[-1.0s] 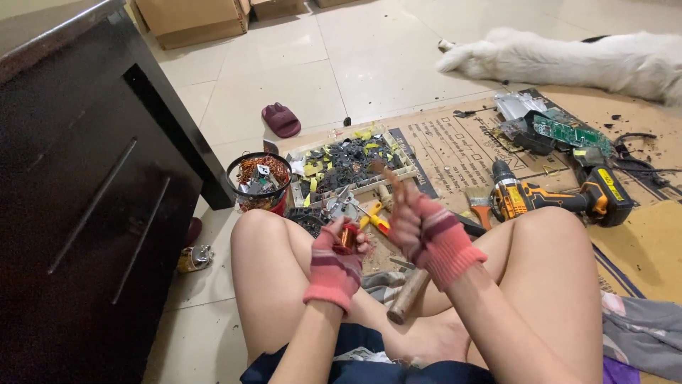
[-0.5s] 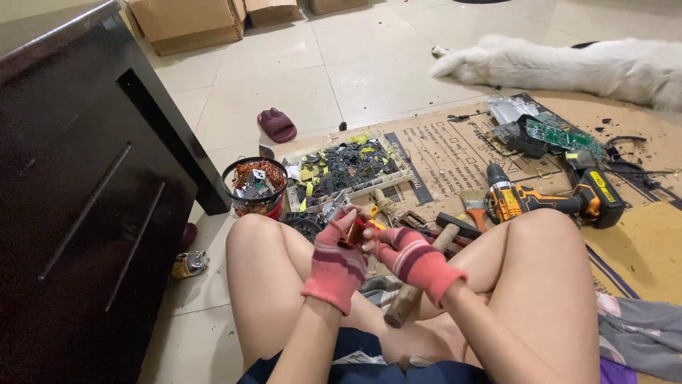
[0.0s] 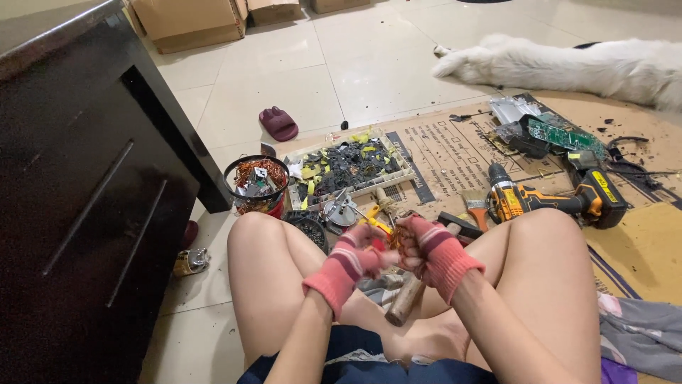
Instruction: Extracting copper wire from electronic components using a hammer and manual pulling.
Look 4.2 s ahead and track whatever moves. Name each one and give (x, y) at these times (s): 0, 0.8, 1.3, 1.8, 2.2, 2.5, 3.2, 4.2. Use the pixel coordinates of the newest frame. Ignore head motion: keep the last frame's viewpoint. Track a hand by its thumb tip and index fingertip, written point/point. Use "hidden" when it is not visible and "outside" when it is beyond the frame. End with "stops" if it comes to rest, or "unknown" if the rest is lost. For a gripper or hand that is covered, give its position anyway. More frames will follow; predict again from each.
small red bobbin with copper winding: (376, 245) (347, 245) (357, 235) (368, 233) (358, 235) (365, 235) (366, 214) (366, 222)
tangled bundle of copper wire: (403, 237) (402, 223) (416, 230) (441, 230) (451, 218) (457, 234) (420, 234) (460, 213)
left hand: (395, 254)/(383, 238) (350, 230)/(344, 232) (353, 219)/(356, 218) (362, 226)/(363, 218) (357, 224)/(362, 222) (366, 231)/(363, 221) (359, 214)/(363, 203) (361, 203)/(375, 224)
right hand: (396, 222)/(416, 233) (398, 200)/(395, 206) (412, 220)/(418, 208) (425, 207)/(434, 206) (444, 198)/(460, 198) (446, 217)/(457, 216) (423, 228)/(423, 215) (472, 196)/(468, 202)

